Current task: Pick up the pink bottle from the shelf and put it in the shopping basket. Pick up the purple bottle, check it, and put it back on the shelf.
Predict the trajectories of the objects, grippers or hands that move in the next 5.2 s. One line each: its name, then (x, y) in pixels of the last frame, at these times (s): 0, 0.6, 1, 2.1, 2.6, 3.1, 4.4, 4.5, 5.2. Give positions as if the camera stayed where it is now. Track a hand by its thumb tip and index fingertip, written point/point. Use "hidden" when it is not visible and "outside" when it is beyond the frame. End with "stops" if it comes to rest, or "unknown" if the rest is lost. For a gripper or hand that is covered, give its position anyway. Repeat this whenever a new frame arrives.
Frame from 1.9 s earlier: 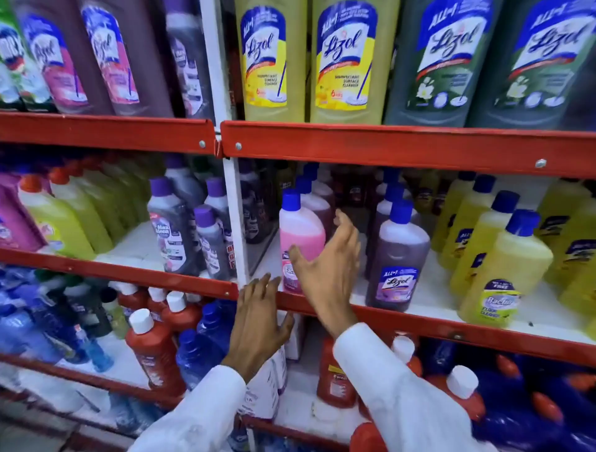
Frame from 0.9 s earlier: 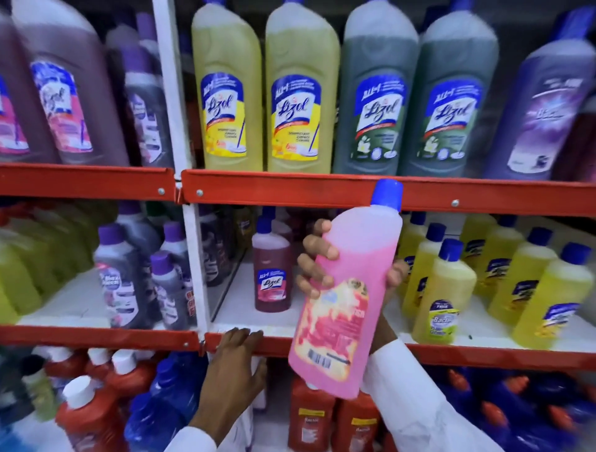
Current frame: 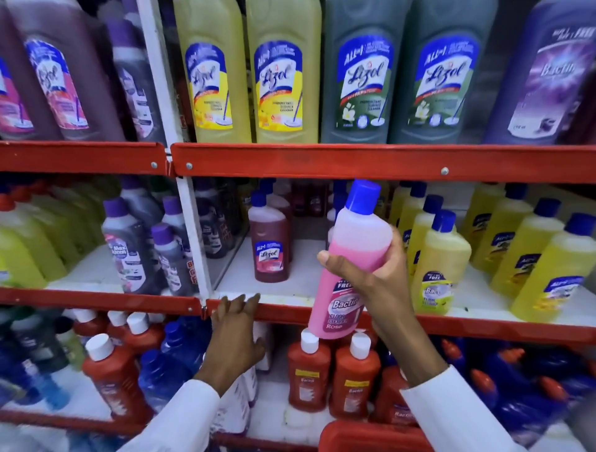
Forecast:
pink Bactin bottle with blue cap: (349, 266) (403, 426) outside hidden hidden hidden hidden hidden hidden
purple Lizol bottle with blue cap: (346, 264) (346, 264) (346, 264) (346, 264) (351, 260) (403, 268) (349, 253) (346, 256) (348, 261)
left hand: (264, 337)/(258, 292) outside/(396, 421) outside (328, 309)/(314, 292) (320, 314)/(312, 313) stops
right hand: (324, 258)/(362, 219) (400, 439)/(413, 394) outside (363, 286)/(384, 259) (324, 259)/(367, 245) (434, 266)/(383, 226) (319, 246)/(369, 234) (316, 251)/(364, 239) (322, 254)/(367, 239)

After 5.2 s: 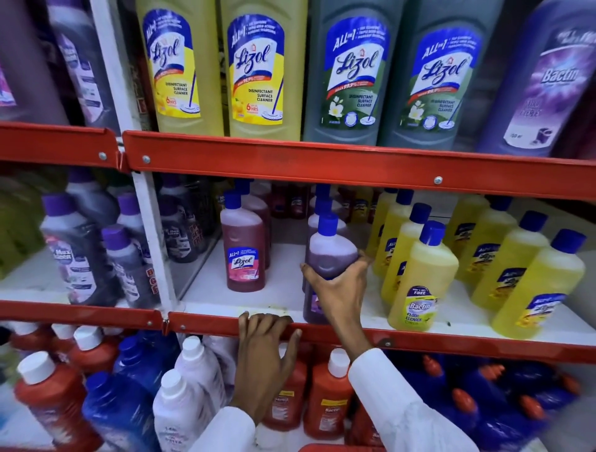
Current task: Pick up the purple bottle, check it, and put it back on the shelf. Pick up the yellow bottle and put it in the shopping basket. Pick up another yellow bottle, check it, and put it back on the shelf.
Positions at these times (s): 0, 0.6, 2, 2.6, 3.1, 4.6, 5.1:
yellow Bactin bottle with blue cap: (424, 281) (424, 281) (578, 291) (540, 325) outside outside hidden
left hand: (296, 330)/(292, 328) (345, 342)/(341, 323) (378, 356)/(380, 327) (422, 392)/(410, 332) outside (481, 364)/(473, 328) (468, 366)/(465, 330)
right hand: (302, 265)/(350, 249) (398, 295)/(425, 289) (535, 283)/(558, 247) (482, 313)/(546, 281) outside/(477, 420) (535, 326)/(588, 312) (516, 297)/(564, 280)

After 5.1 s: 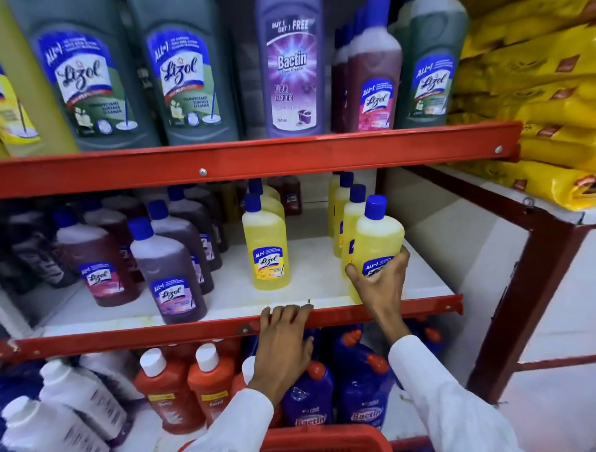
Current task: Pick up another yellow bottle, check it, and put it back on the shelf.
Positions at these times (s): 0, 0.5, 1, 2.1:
yellow Lizol bottle with blue cap: (375, 253) (384, 268) (383, 258) (374, 254)
right hand: (347, 266)/(388, 243) (388, 275)/(332, 234) (345, 271)/(390, 239) (345, 258)/(389, 243)

